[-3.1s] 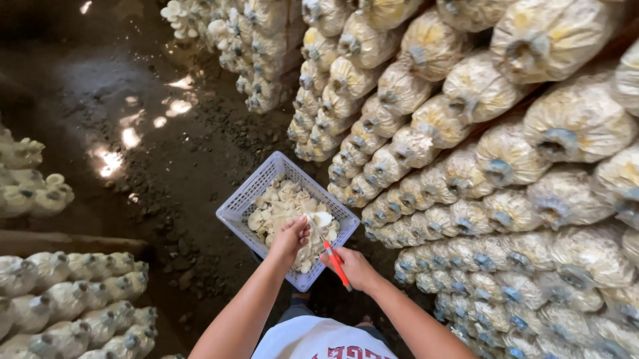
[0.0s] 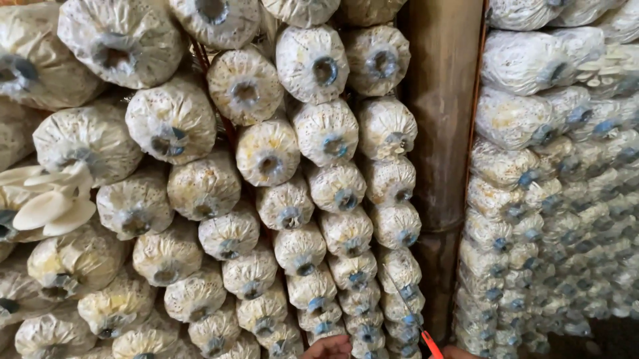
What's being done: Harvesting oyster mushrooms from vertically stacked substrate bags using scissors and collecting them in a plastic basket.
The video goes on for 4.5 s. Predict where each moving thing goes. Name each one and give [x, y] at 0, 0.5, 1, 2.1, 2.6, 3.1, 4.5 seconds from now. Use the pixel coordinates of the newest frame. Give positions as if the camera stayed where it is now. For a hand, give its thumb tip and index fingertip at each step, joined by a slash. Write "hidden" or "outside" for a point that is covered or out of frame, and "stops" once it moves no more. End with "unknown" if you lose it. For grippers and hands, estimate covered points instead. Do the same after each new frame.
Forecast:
red-handled scissors: hidden hidden [464, 277] [378, 166] [325, 156] [323, 155] [359, 162]

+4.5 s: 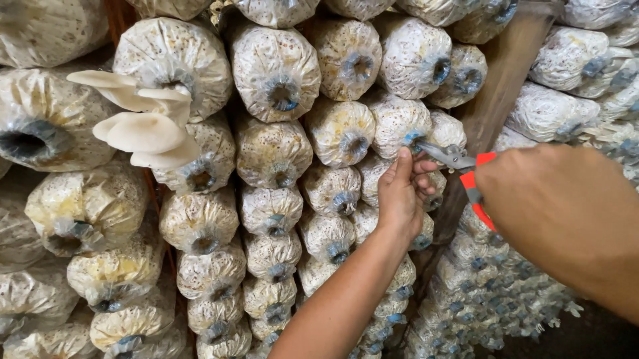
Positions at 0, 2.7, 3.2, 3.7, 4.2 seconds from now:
red-handled scissors: [469, 166] hidden hidden [321, 180] [282, 148]
broad-capped oyster mushroom cluster: [142, 120] [145, 122] [146, 117] [144, 93] [139, 81]
left hand: [405, 151]/[423, 156] [227, 146]/[136, 103] [211, 125]/[143, 83] [189, 109]/[176, 95] [182, 101]/[170, 90]

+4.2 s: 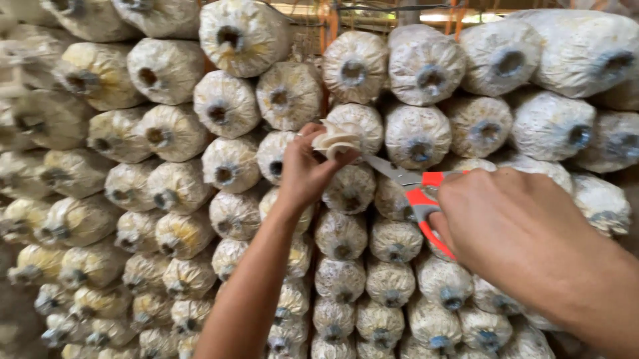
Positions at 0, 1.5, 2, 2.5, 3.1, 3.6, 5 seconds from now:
red-handled scissors: [419, 186] [406, 212] outside outside outside outside outside
broad-capped oyster mushroom cluster: [336, 141] [373, 187] outside outside outside outside outside
left hand: [357, 153]/[350, 146] [372, 189]/[368, 177] outside outside outside outside outside
right hand: [444, 216]/[475, 223] [404, 241]/[431, 240] unknown

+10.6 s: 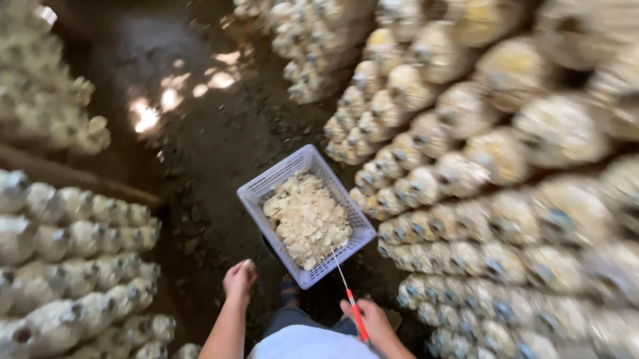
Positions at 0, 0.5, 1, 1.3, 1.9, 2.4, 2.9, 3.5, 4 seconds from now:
red-handled scissors: [349, 294] [338, 294] [329, 293] [314, 271] [307, 277] [233, 312] [145, 356] outside outside
broad-capped oyster mushroom cluster: [248, 263] [246, 280] hidden hidden hidden hidden hidden hidden hidden
left hand: [249, 259]/[247, 258] [247, 274]/[241, 274] [257, 279]/[258, 278] [201, 348]/[196, 340] outside outside/[146, 357] [150, 354]/[158, 353] [146, 357]/outside outside

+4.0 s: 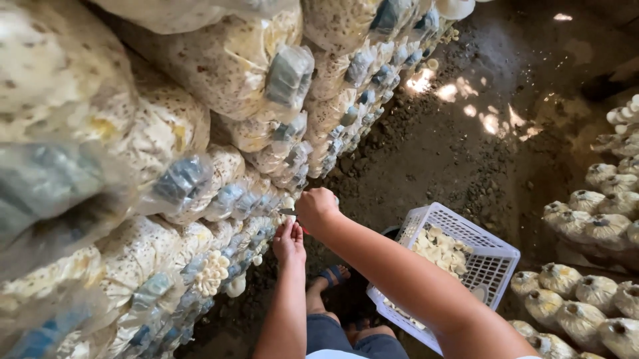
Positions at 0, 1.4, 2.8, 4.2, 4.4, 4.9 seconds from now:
red-handled scissors: [293, 212] [412, 336] [438, 358] [393, 338] [408, 339] [465, 338]
small oyster mushroom cluster: [236, 285] [236, 285] [236, 285] [343, 268] [389, 256] [460, 265]
left hand: [289, 217]/[285, 224] [281, 203]/[275, 219] [220, 296]/[227, 301] [338, 268]/[333, 259] [381, 263]/[377, 256] [454, 266]/[448, 256]
right hand: [311, 214]/[312, 215] [403, 344]/[427, 358] outside outside [401, 355]/outside [453, 342]/[456, 358]

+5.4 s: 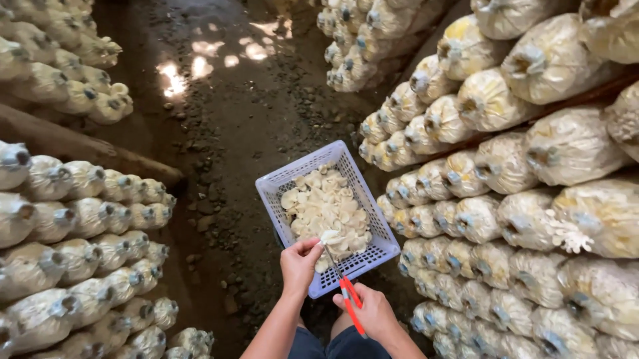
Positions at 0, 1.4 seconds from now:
right hand: [334, 295]/[358, 306] [337, 278]/[352, 299]

